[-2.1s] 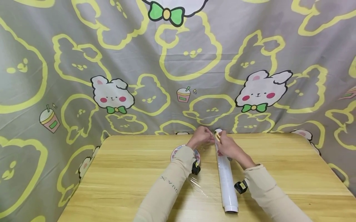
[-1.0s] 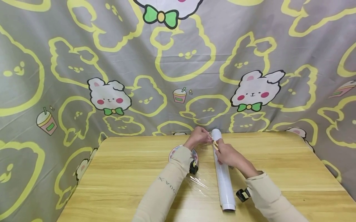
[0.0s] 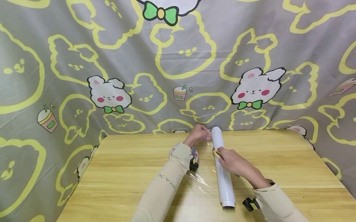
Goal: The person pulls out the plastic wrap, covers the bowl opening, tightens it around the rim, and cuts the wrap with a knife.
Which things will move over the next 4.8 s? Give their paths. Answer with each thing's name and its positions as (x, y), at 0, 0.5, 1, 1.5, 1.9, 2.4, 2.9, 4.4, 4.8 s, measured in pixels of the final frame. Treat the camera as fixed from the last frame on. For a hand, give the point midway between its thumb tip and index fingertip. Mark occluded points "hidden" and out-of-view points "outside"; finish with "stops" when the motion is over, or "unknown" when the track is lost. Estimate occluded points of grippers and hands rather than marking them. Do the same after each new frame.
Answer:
yellow utility knife: (218, 155) (219, 161) (220, 171) (222, 182) (224, 190) (226, 202) (232, 207) (244, 169) (254, 170)
roll of plastic wrap: (222, 168) (222, 168) (222, 168) (222, 168) (222, 168) (222, 168) (222, 168) (239, 170) (244, 169)
left hand: (209, 134) (209, 134) (210, 135) (210, 134) (209, 134) (209, 132) (209, 133) (175, 158) (177, 159)
right hand: (219, 158) (219, 164) (220, 174) (221, 185) (224, 197) (229, 209) (234, 214) (239, 158) (247, 159)

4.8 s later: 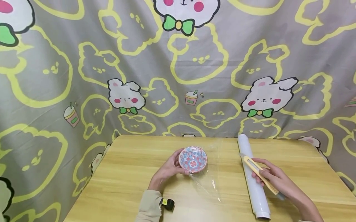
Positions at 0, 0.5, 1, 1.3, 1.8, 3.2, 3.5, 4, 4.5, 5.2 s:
yellow utility knife: (263, 177) (266, 174) (272, 171) (273, 170) (274, 171) (275, 176) stops
right hand: (256, 165) (261, 160) (273, 158) (274, 159) (276, 163) (279, 167) (260, 163) (209, 186) (207, 191) (201, 186)

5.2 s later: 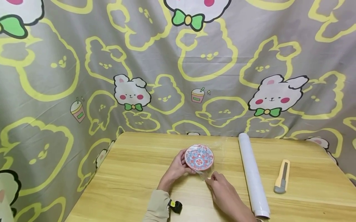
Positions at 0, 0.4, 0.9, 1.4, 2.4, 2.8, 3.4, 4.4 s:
right hand: (207, 184) (204, 180) (223, 162) (228, 162) (217, 164) (213, 166) (228, 158) (226, 162)

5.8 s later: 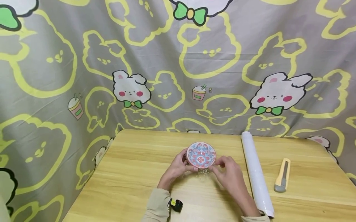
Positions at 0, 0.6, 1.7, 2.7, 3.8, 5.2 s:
right hand: (214, 168) (214, 175) (216, 163) (215, 161) (211, 166) unknown

